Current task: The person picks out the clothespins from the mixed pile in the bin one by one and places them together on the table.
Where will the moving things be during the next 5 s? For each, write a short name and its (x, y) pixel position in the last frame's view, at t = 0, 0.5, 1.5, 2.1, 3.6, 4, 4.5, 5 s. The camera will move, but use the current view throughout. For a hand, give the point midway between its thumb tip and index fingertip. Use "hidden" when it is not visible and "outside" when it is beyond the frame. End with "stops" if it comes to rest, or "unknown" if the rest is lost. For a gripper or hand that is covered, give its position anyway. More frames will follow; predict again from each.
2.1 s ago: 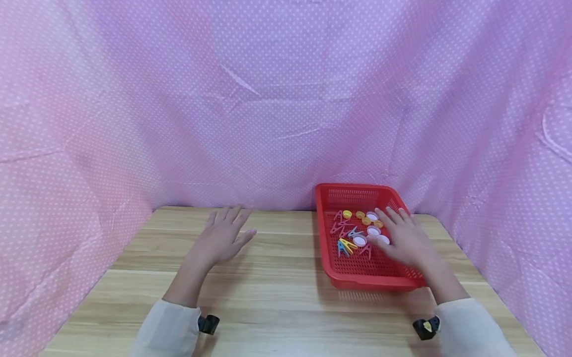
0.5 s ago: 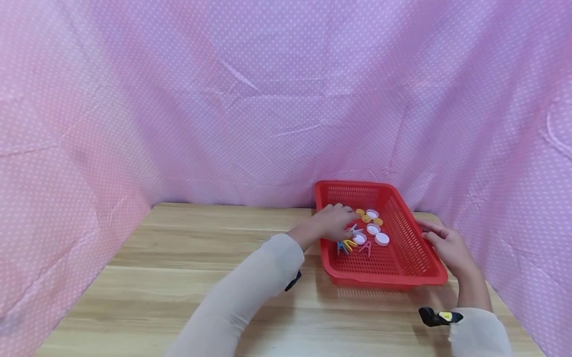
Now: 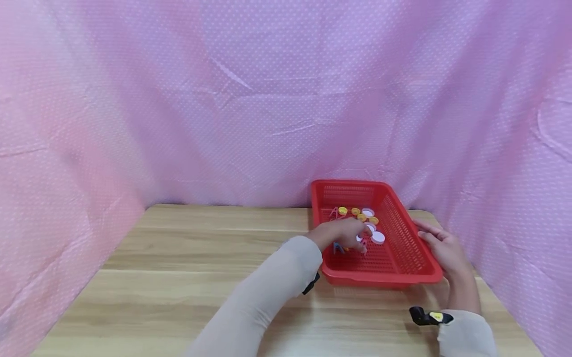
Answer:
red clothespin: (363, 246) (363, 246) (368, 243) (361, 235) (282, 203) (247, 208) (219, 215) (203, 219)
left hand: (369, 247) (368, 256) (370, 251) (363, 244) (281, 208) (246, 214) (218, 220) (202, 223)

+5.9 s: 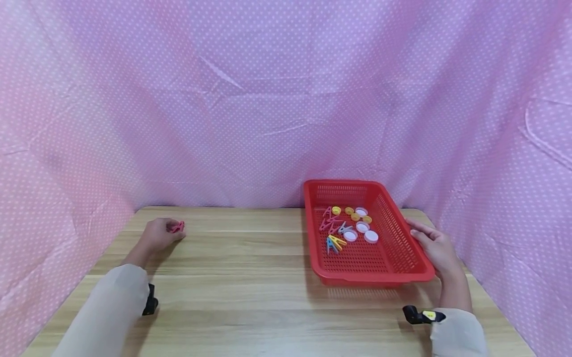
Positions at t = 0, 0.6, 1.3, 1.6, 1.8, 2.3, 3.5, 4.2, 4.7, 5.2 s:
left hand: (176, 233) (173, 223) (208, 203) (228, 203) (242, 204) (277, 209) (342, 225) (352, 228) (353, 233) (356, 240)

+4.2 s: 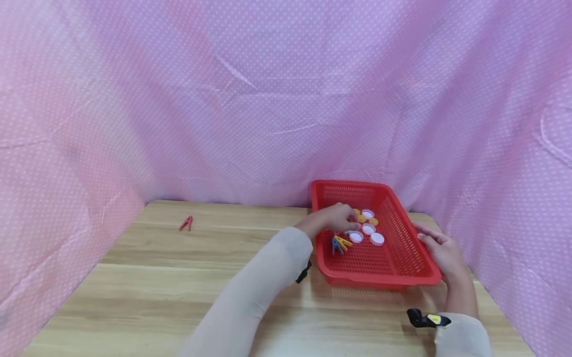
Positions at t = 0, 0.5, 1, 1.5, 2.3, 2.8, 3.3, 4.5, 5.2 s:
blue clothespin: (336, 246) (336, 246) (336, 246) (347, 250) (352, 249) (354, 248) (353, 248) (355, 232) (333, 215)
left hand: (359, 229) (360, 234) (362, 241) (371, 248) (356, 252) (356, 253) (352, 253) (355, 238) (330, 220)

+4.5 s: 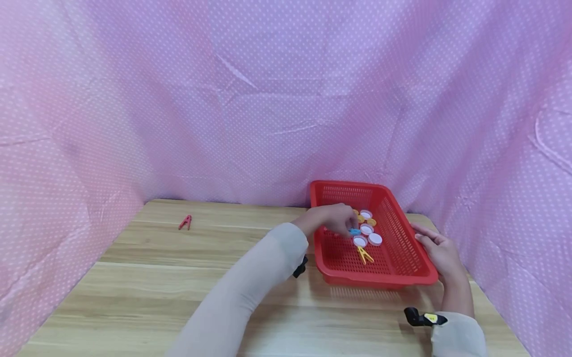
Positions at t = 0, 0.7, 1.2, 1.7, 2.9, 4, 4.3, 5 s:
blue clothespin: (354, 232) (332, 215) (307, 209) (274, 214) (194, 215) (173, 220) (176, 219) (178, 219)
left hand: (353, 237) (329, 220) (304, 215) (271, 218) (189, 220) (168, 223) stops

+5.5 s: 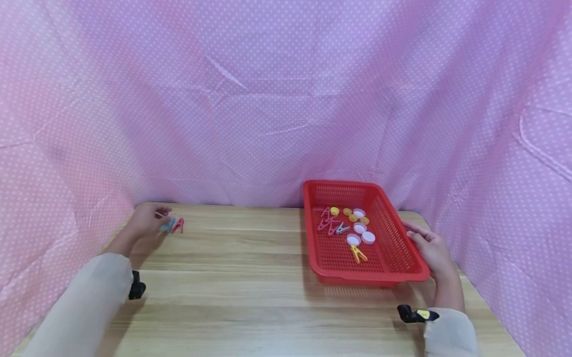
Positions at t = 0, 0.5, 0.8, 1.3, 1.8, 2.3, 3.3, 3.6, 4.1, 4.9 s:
left hand: (166, 216) (200, 205) (220, 203) (253, 202) (287, 203) (323, 210) (361, 251) (357, 257) (358, 262) (351, 261)

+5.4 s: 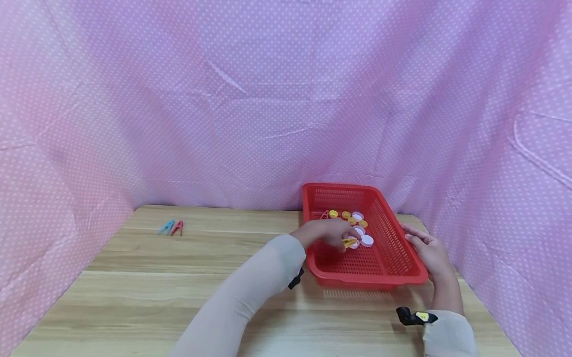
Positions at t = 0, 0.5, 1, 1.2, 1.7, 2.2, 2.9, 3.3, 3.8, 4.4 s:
yellow clothespin: (349, 242) (342, 226) (325, 210) (315, 206) (283, 203) (253, 209) (218, 216) (201, 222) (195, 228) (195, 229)
left hand: (353, 250) (342, 231) (324, 214) (315, 211) (281, 207) (251, 213) (214, 222) (197, 226) (193, 234) (193, 236)

